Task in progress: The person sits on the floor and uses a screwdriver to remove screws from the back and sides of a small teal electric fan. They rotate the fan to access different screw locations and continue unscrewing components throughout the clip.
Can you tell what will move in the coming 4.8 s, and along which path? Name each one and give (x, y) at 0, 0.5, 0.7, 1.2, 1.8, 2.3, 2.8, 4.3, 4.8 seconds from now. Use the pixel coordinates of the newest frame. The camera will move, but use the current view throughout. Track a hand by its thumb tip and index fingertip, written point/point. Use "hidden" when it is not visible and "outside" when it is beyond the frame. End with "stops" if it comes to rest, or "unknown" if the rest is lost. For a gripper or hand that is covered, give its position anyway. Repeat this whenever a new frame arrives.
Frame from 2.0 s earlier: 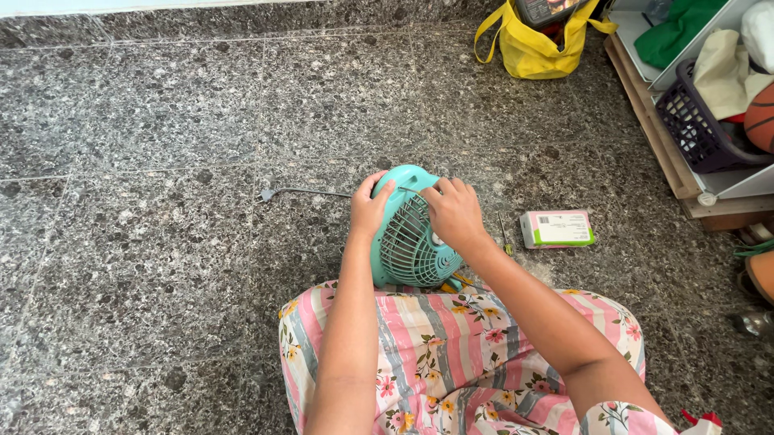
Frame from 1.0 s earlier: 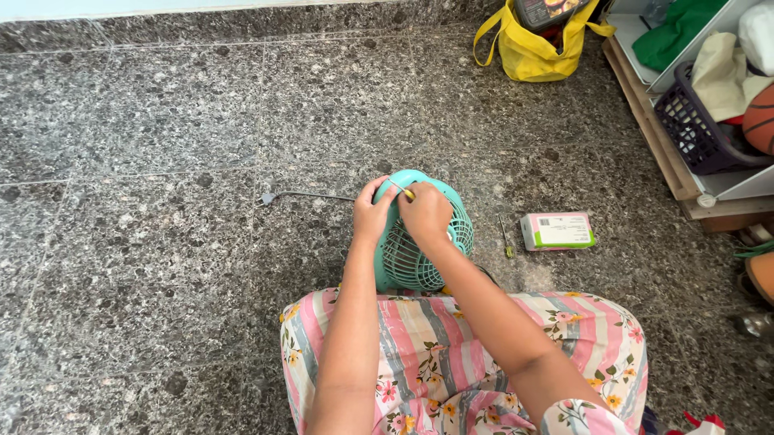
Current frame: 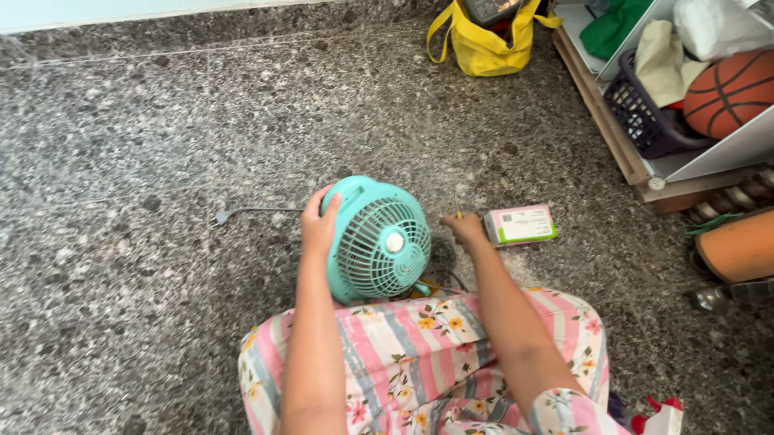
small teal electric fan: (377, 239) (371, 237) (371, 240) (363, 241) (369, 238) (369, 235) (383, 227) (391, 249) (392, 241)
yellow-handled screwdriver: (458, 216) (459, 220) (443, 203) (426, 211) (431, 217) (429, 196) (425, 205) (434, 216) (430, 211)
left hand: (338, 195)/(332, 186) (336, 197)/(329, 186) (330, 199)/(327, 186) (312, 209)/(311, 218) (313, 220)/(321, 222) (329, 212)/(324, 209) (349, 216)/(346, 207) (378, 242)/(374, 215) (385, 230)/(367, 208)
right hand: (440, 217)/(444, 223) (442, 223)/(452, 225) (426, 203)/(425, 201) (405, 216)/(404, 213) (411, 215)/(412, 213) (419, 204)/(425, 195) (401, 225)/(419, 187) (430, 220)/(428, 192) (430, 221)/(428, 200)

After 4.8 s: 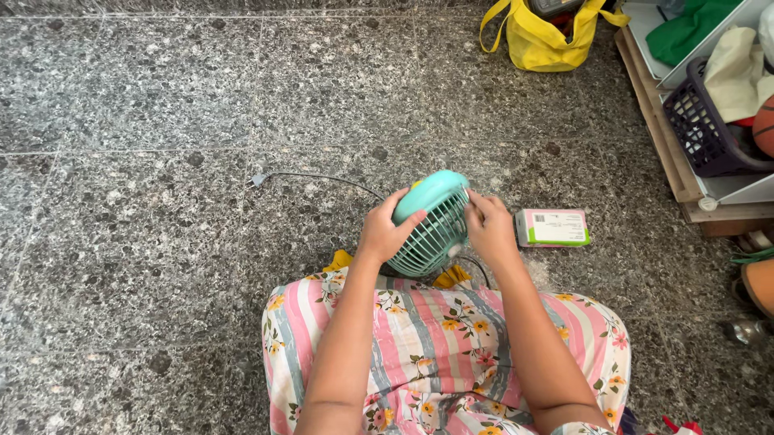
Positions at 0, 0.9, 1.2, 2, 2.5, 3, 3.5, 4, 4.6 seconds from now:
small teal electric fan: (428, 225) (404, 205) stops
yellow-handled screwdriver: (470, 201) (390, 233) (390, 228) (383, 226) (383, 228) (384, 230) (384, 231) (396, 224) (470, 180)
left hand: (424, 212)/(407, 189) (370, 178)/(372, 178) (371, 178)/(373, 179) (372, 178)/(376, 180) (372, 178)/(375, 180) (365, 178)/(369, 180) (370, 180)/(372, 181) (365, 178)/(367, 181) (366, 176)/(366, 180)
right hand: (468, 211)/(470, 189) (398, 241)/(392, 234) (399, 235)/(392, 231) (396, 238)/(385, 230) (388, 236)/(396, 231) (392, 244)/(390, 239) (382, 230)/(398, 222) (409, 233)/(414, 224) (478, 193)/(481, 185)

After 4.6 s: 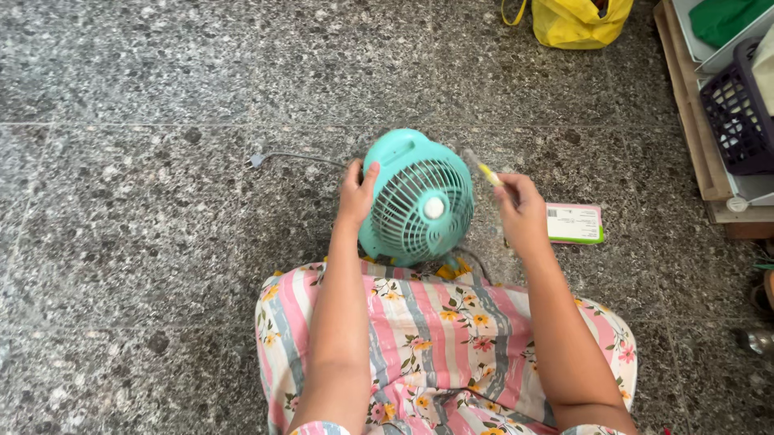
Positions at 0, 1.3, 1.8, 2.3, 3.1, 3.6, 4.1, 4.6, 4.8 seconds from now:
small teal electric fan: (416, 199) (428, 228) (428, 230) (413, 208) (409, 204) (415, 202) (418, 202) (424, 206) (427, 209)
yellow-handled screwdriver: (487, 173) (573, 204) (564, 201) (507, 178) (468, 221) (468, 221) hidden hidden hidden
small green-handled screwdriver: (513, 240) (513, 240) (513, 240) (513, 240) (508, 222) (492, 185) (494, 187) (492, 198) (490, 199)
left hand: (376, 164)/(375, 167) (320, 175)/(339, 166) (325, 177)/(345, 173) (364, 173)/(362, 172) (372, 163)/(368, 167) (381, 164)/(375, 163) (386, 165)/(377, 163) (403, 177)/(391, 168) (406, 179)/(393, 168)
right hand: (495, 187)/(499, 179) (544, 203)/(540, 187) (539, 200)/(531, 187) (494, 189)/(492, 191) (505, 228)/(521, 224) (482, 194)/(482, 188) (483, 196)/(482, 192) (486, 202)/(482, 202) (483, 204)/(484, 203)

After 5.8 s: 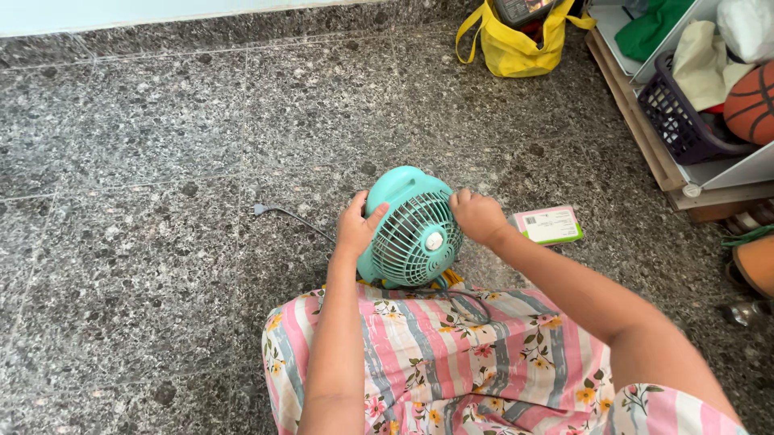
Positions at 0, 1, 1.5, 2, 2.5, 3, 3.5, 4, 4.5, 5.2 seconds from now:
small green-handled screwdriver: (466, 211) (480, 225) (464, 200) (479, 216) (469, 199) (478, 204) (477, 211) (476, 228) (475, 206) (470, 205)
right hand: (465, 213)/(463, 204) (477, 217)/(468, 223) (477, 221)/(475, 214) (474, 209)/(465, 209) (483, 216)/(473, 198) (484, 213)/(480, 206) (472, 211)/(471, 207) (466, 223)/(461, 211) (475, 210)/(473, 206) (474, 215)/(469, 204)

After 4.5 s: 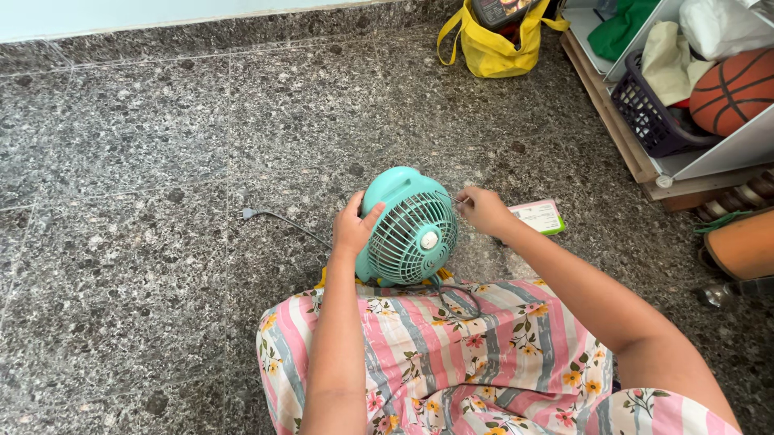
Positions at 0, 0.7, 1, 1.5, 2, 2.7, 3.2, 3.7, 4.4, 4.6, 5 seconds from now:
small green-handled screwdriver: (461, 202) (456, 200) (455, 200) (442, 199) (446, 198) (451, 201) (452, 198) (447, 198) (442, 194) (440, 195) (450, 203)

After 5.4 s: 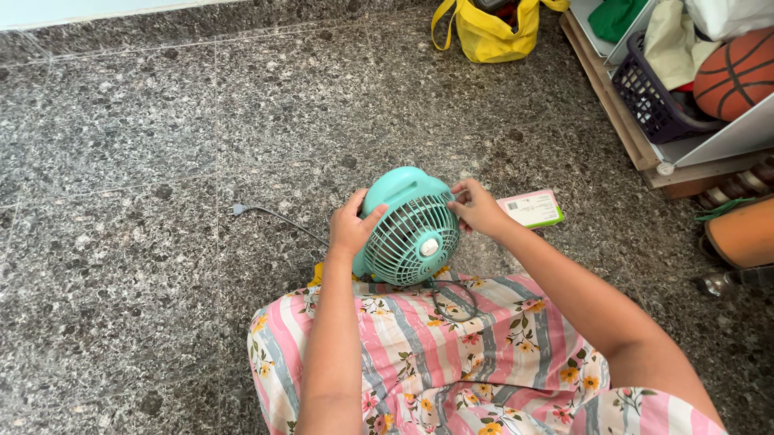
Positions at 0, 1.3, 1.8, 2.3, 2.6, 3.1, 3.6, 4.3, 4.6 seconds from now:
small teal electric fan: (408, 227) (410, 228) (410, 226) (412, 227) (407, 241) (401, 239) (396, 238) (383, 230) (410, 220)
small green-handled screwdriver: (457, 197) (470, 228) (471, 215) (467, 223) (449, 247) (440, 247) (443, 231) (474, 220) (463, 225)
left hand: (386, 207)/(372, 194) (389, 207)/(374, 192) (392, 208)/(375, 193) (440, 185)/(410, 171) (414, 210)/(392, 195) (403, 217)/(379, 203) (393, 211)/(368, 199) (363, 194)/(348, 183) (365, 215)/(358, 201)
right hand: (450, 206)/(453, 194) (476, 228)/(461, 212) (484, 217)/(472, 195) (470, 227)/(460, 211) (446, 255)/(444, 234) (440, 251)/(432, 238) (447, 237)/(438, 222) (465, 220)/(470, 216) (466, 223)/(476, 221)

